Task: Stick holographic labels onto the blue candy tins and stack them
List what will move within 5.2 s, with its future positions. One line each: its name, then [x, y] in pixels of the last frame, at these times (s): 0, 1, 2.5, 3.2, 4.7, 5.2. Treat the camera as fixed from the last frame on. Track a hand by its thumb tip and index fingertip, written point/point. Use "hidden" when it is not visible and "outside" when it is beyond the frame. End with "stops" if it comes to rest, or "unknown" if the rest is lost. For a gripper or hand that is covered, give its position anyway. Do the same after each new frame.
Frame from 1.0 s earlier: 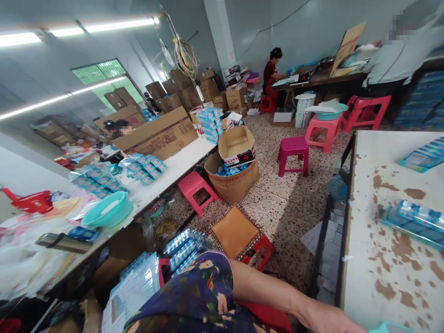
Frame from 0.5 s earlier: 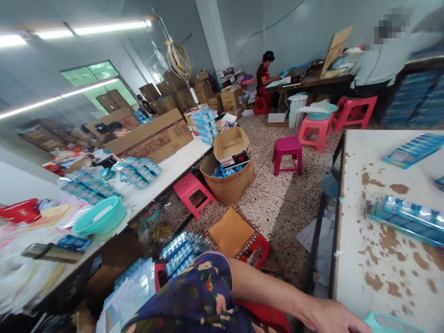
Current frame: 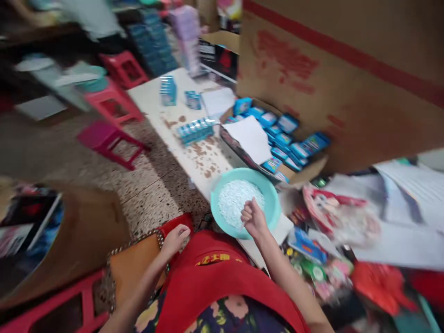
teal basin of white candies: [245, 203] [247, 200] [247, 203] [236, 188] [250, 185] [236, 191]
white paper sheet: [248, 138] [248, 138] [248, 138] [253, 135] [349, 199] [379, 213]
right hand: [249, 194]/[246, 203] [278, 265]/[278, 261] [253, 228]/[253, 224] [235, 210]/[237, 212] [343, 219]/[353, 217] [342, 221]/[364, 227]

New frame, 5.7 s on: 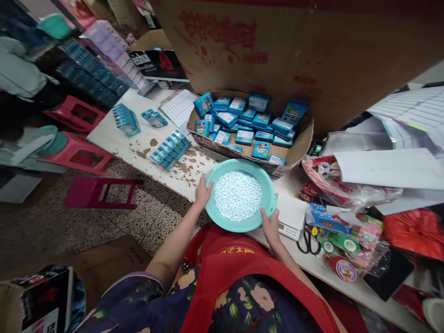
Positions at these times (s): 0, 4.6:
teal basin of white candies: [240, 194] [201, 177]
left hand: [212, 182]/[205, 174] [141, 164]/[137, 162]

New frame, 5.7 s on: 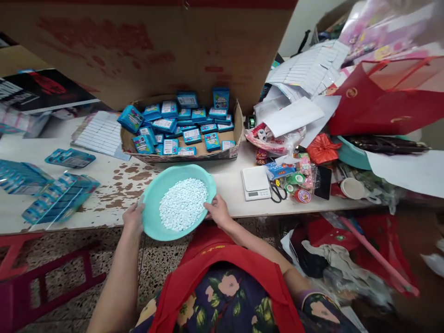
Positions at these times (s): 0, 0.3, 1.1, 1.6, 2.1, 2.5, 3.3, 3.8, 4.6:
teal basin of white candies: [179, 202] [180, 201] [172, 201] [163, 199] [165, 194] [163, 194] [164, 197] [166, 196] [160, 198]
blue candy tin: [221, 98] [221, 98] [221, 98] [221, 98] [221, 98] [221, 98] [211, 102] [184, 107] hidden
blue candy tin: [130, 118] [130, 118] [130, 118] [130, 118] [130, 118] [130, 118] [130, 118] [130, 118] [145, 123]

